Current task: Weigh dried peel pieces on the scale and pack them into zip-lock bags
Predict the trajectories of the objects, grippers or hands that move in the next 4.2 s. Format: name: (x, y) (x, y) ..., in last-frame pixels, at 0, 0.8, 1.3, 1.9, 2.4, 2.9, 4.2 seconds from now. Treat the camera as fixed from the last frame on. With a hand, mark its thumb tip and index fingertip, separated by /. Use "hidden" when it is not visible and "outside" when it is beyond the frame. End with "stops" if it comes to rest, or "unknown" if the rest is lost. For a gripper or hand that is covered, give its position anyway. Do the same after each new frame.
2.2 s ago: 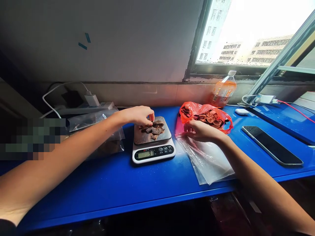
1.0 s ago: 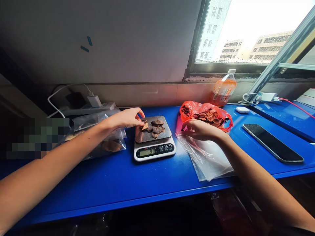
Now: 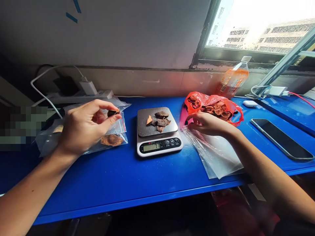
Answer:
curled brown dried peel piece: (113, 113) (135, 108) (144, 112) stops
left hand: (120, 115)/(116, 110) (138, 112)/(136, 106) (147, 112)/(145, 115) (131, 110)/(128, 112) (149, 134)/(156, 136) (145, 128)/(149, 132) (133, 102)/(133, 107)
right hand: (189, 127)/(188, 126) (189, 127)/(187, 126) (189, 126)/(187, 126) (189, 126)/(188, 126) (200, 125)/(194, 125) (212, 106)/(210, 109) (209, 113)/(208, 115)

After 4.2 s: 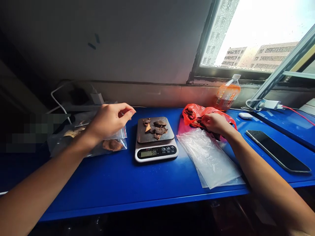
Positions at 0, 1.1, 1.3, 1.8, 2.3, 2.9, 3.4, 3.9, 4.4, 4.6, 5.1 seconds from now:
small dark dried peel piece: hidden hidden hidden (202, 117) (169, 129) (149, 123) (148, 126) hidden hidden hidden (151, 126)
left hand: (134, 112)/(134, 116) (147, 111)/(145, 110) (128, 110)/(129, 106) (126, 112)/(127, 113) (130, 120)/(136, 118) (129, 120)/(135, 120) (130, 123)/(138, 126) (201, 131)/(209, 139) (200, 123)/(207, 124) (181, 120)/(184, 121) (149, 123)/(148, 124)
right hand: (205, 123)/(204, 125) (207, 117)/(203, 118) (202, 120)/(203, 124) (207, 117)/(205, 120) (179, 127)/(175, 132) (156, 119)/(154, 123) (188, 108)/(178, 96) (224, 110)/(218, 103) (219, 109)/(212, 108) (213, 115)/(204, 114) (196, 123)/(185, 125)

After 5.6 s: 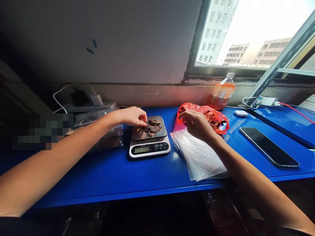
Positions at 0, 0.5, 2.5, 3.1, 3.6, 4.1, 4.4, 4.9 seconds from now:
small dark dried peel piece: (146, 126) (177, 118) hidden hidden hidden hidden hidden hidden
left hand: (146, 125)/(144, 124) (176, 119)/(176, 119) unknown
right hand: (188, 120)/(178, 122) (203, 113)/(192, 110) (190, 116)/(191, 120) (191, 114)/(191, 115) (190, 112)/(192, 114) (191, 108)/(194, 108) (196, 108)/(199, 108) (200, 112)/(197, 112)

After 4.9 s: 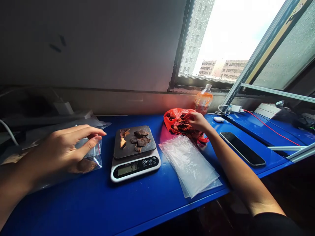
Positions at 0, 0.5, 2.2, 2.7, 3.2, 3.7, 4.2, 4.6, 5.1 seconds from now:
left hand: (100, 148)/(102, 136) (99, 147)/(102, 138) (103, 145)/(108, 141) (103, 144)/(106, 141) (106, 146)/(109, 141) (106, 145)/(110, 141) (108, 146)/(110, 142) (108, 146)/(111, 142) (109, 148)/(113, 143)
right hand: (188, 120)/(184, 121) (185, 121)/(182, 122) (181, 125)/(183, 126) (182, 120)/(183, 121) (181, 125)/(182, 123) (180, 126)/(182, 128) (179, 125)/(183, 128) (183, 121)/(186, 125) (183, 128)/(182, 128)

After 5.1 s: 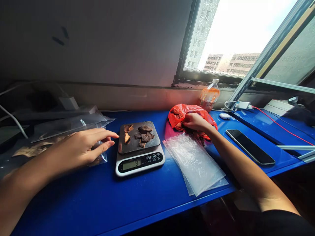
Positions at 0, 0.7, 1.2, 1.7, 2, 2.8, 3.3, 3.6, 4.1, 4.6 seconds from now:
tan dried peel piece: hidden (179, 123) (184, 123) (156, 138) (137, 141) (135, 145) stops
left hand: (113, 143)/(117, 138) (115, 143)/(118, 140) (116, 142)/(118, 139) (116, 144)/(120, 141) (116, 145)/(121, 143) (116, 147)/(121, 143) (120, 147)/(126, 140) (120, 149)/(122, 148) (119, 150)/(122, 152) (117, 151)/(121, 152)
right hand: (186, 124)/(186, 125) (179, 124)/(183, 126) (185, 124)/(187, 126) (159, 137)/(158, 139) (142, 139)/(141, 143) (146, 140)/(158, 140) (172, 121)/(179, 128) (170, 124)/(178, 129) (169, 126)/(177, 131) (167, 132)/(174, 136)

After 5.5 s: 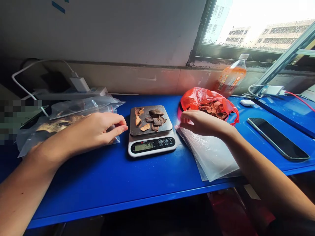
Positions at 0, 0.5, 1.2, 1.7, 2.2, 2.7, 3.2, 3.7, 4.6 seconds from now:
tiny dried peel fragment: hidden hidden hidden (203, 101) (207, 92) (164, 116) (157, 118) (149, 113) hidden
left hand: (125, 129)/(121, 133) (126, 129)/(123, 134) (128, 129)/(127, 132) (131, 127)/(130, 131) (130, 126)/(130, 129) (141, 134)/(146, 128) (138, 133)/(140, 132) (125, 119)/(126, 123) (136, 127)/(142, 117)
right hand: (182, 123)/(185, 126) (208, 112)/(204, 115) (199, 108)/(202, 111) (203, 104)/(210, 106) (204, 99)/(205, 99) (168, 118)/(167, 121) (162, 121)/(160, 124) (154, 115)/(148, 115) (173, 105)/(178, 116)

